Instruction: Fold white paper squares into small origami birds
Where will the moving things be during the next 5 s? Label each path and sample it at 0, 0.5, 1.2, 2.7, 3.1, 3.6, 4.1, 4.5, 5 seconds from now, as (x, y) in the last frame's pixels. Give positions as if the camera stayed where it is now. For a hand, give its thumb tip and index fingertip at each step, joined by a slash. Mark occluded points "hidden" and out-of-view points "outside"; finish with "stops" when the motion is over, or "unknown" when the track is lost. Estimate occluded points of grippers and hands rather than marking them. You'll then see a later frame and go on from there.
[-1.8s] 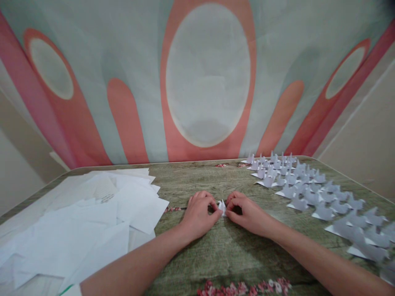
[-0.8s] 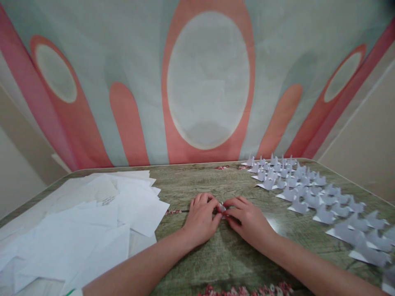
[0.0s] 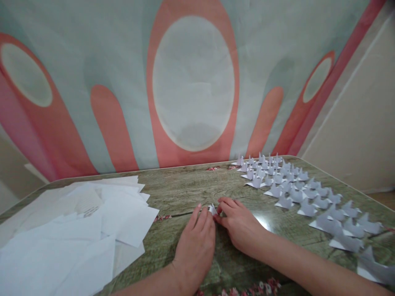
small white origami bird: (213, 210) (213, 211) (212, 208) (212, 212) (213, 212) (213, 217) stops
left hand: (213, 232)/(213, 219) (212, 232)/(214, 219) (211, 226)/(214, 224) (210, 219)/(208, 218) (210, 216)/(208, 213) (211, 219)/(210, 210) (213, 221)/(214, 221) (214, 217)/(213, 220) (213, 215)/(211, 221)
right hand: (220, 220)/(216, 222) (220, 217)/(214, 223) (216, 219)/(215, 218) (218, 219)/(216, 209) (216, 214)/(216, 214) (218, 214)/(216, 216) (216, 217)/(214, 221) (217, 212)/(215, 217) (217, 211)/(216, 215)

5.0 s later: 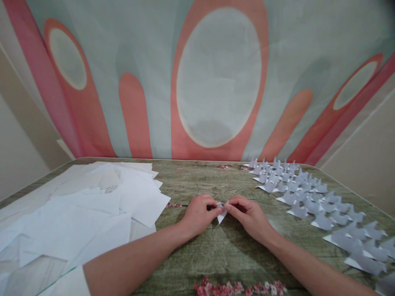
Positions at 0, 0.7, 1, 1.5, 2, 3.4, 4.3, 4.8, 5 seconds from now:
small white origami bird: (222, 212) (220, 209) (220, 209) (220, 210) (224, 207) (224, 208) (224, 206) (260, 214) (307, 225)
left hand: (223, 209)/(220, 215) (222, 207)/(217, 213) (221, 208)/(216, 212) (221, 209)/(217, 212) (219, 206)/(218, 208) (220, 211)/(220, 207) (208, 198)/(215, 199) (212, 196)/(216, 199) (212, 196)/(217, 199)
right hand: (227, 206)/(226, 210) (224, 210)/(225, 213) (224, 209)/(225, 214) (226, 209)/(228, 215) (230, 206)/(230, 211) (234, 212)/(231, 211) (221, 211)/(230, 211) (266, 217)/(270, 222) (308, 225)/(312, 234)

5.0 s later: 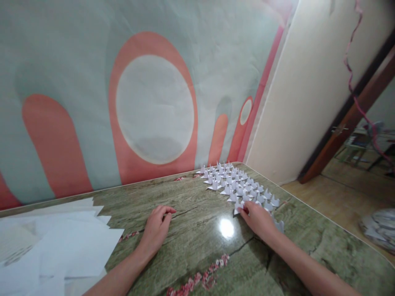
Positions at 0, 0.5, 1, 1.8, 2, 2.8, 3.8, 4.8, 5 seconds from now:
white paper square: hidden hidden hidden hidden hidden outside (168, 234) (175, 235) (174, 235)
left hand: (170, 213)/(175, 214) (172, 214)/(176, 215) (171, 215)/(176, 215) (171, 223)/(174, 212) (164, 246)/(165, 222) outside (172, 260)/(166, 239) (162, 246)/(163, 244) (161, 246)/(164, 240)
right hand: (239, 208)/(243, 213) (242, 206)/(246, 211) (243, 205)/(247, 207) (171, 254)/(172, 257) (170, 257)/(173, 263) (169, 260)/(176, 265) (177, 235)/(171, 239) (182, 231)/(189, 238) (181, 229)/(187, 234)

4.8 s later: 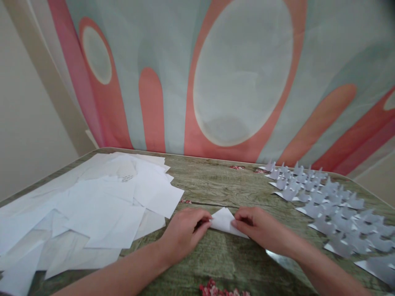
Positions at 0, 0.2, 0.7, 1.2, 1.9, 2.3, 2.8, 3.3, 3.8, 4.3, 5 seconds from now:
white paper square: (225, 221) (224, 220) (224, 222) (223, 224) (223, 224) (222, 222) (223, 221) (220, 224) (219, 224) stops
left hand: (210, 225)/(212, 223) (209, 224)/(213, 220) (210, 227)/(220, 223) (213, 231)/(220, 229) (211, 230)/(216, 230) (211, 230)/(218, 227) (213, 231)/(219, 228) (215, 237)/(223, 231) (213, 237)/(221, 231) (207, 238)/(218, 232) (205, 239)/(216, 230)
right hand: (233, 222)/(239, 234) (233, 219)/(238, 228) (234, 219)/(237, 227) (236, 224)/(237, 228) (235, 222)/(227, 215) (233, 225)/(224, 224) (235, 233)/(225, 225) (233, 236)/(220, 224) (236, 236)/(221, 225) (238, 238)/(221, 227) (236, 235)/(219, 226)

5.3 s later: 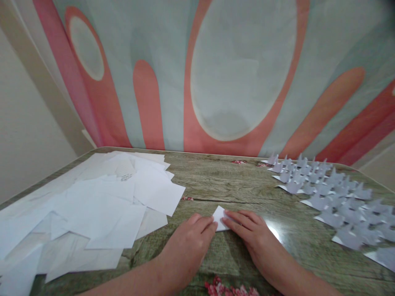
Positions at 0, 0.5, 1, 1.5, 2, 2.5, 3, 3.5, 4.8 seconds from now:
left hand: (209, 237)/(219, 226) (208, 237)/(219, 225) (209, 236)/(218, 225) (209, 236)/(220, 224) (208, 235)/(219, 223) (209, 235)/(219, 225) (215, 236)/(219, 226) (219, 241)/(221, 224) (214, 231)/(223, 223)

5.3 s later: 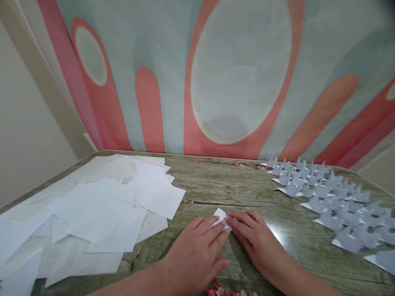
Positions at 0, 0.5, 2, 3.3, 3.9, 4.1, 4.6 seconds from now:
left hand: (230, 263)/(233, 233) (231, 266)/(232, 232) (230, 261)/(229, 230) (227, 252)/(226, 225) (228, 257)/(228, 227) (227, 252)/(222, 226) (215, 242)/(206, 220)
right hand: (236, 230)/(221, 220) (236, 230)/(221, 220) (236, 243)/(226, 229) (252, 240)/(249, 241) (239, 240)/(228, 224) stops

